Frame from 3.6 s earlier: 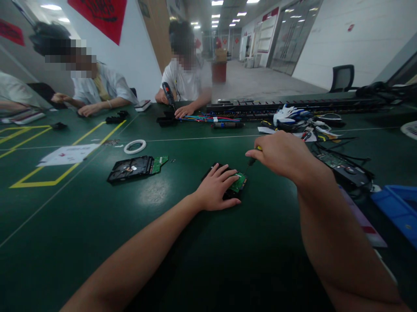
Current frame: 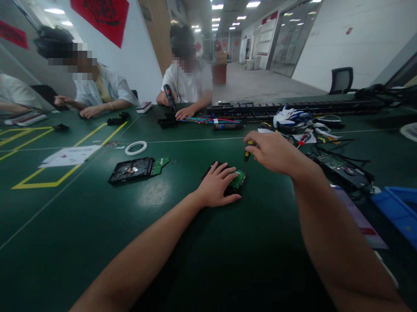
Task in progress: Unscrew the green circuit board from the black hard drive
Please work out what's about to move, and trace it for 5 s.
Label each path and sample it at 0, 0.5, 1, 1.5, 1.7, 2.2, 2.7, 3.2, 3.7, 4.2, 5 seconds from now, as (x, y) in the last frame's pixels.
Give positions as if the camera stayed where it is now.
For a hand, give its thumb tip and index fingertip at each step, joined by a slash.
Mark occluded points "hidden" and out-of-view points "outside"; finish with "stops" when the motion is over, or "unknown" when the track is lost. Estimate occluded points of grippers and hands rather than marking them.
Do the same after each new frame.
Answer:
right hand: (248, 146)/(245, 143) (248, 147)/(250, 145) (246, 149)/(254, 148) (251, 149)/(250, 146) (254, 150)/(249, 145) (246, 146)/(257, 144) (251, 147)/(250, 145) (251, 146)/(248, 144) (251, 145)/(253, 144) (249, 146)/(251, 146) (248, 146)/(251, 141)

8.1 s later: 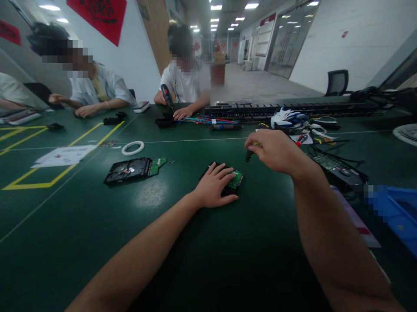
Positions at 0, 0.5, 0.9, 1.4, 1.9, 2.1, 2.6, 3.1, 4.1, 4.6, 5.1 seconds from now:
right hand: (252, 146)/(246, 147) (252, 144)/(245, 145) (253, 146)/(244, 148) (250, 147)/(249, 147) (250, 145)/(246, 147) (253, 146)/(244, 147) (249, 147)/(248, 147) (248, 143)/(246, 147) (244, 142)/(247, 146) (245, 155)/(246, 151) (245, 156)/(241, 152)

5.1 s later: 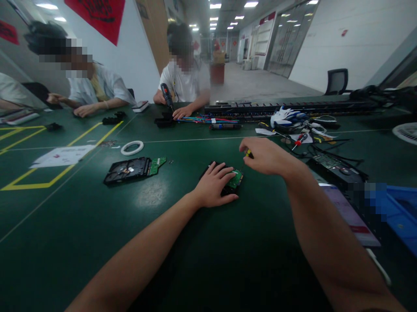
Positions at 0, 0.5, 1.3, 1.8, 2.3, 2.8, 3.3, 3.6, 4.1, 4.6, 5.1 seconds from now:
right hand: (245, 156)/(241, 151) (245, 152)/(249, 149) (246, 154)/(246, 151) (243, 153)/(245, 150) (245, 154)/(241, 151) (241, 151)/(245, 149) (242, 153)/(241, 150) (242, 153)/(240, 150) (237, 150)/(240, 148) (240, 151)/(235, 148) (238, 148)/(238, 144)

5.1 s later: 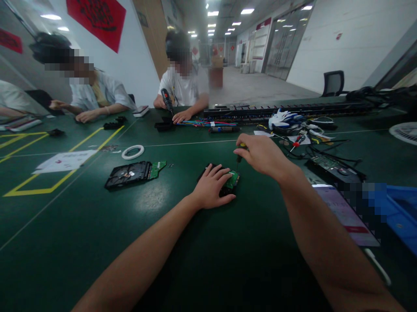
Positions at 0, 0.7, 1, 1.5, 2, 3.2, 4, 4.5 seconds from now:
right hand: (236, 150)/(236, 147) (240, 149)/(235, 145) (244, 146)/(239, 146) (241, 148)/(239, 147) (239, 147)/(237, 148) (237, 148)/(243, 148) (244, 148)/(240, 147) (240, 148)/(243, 146)

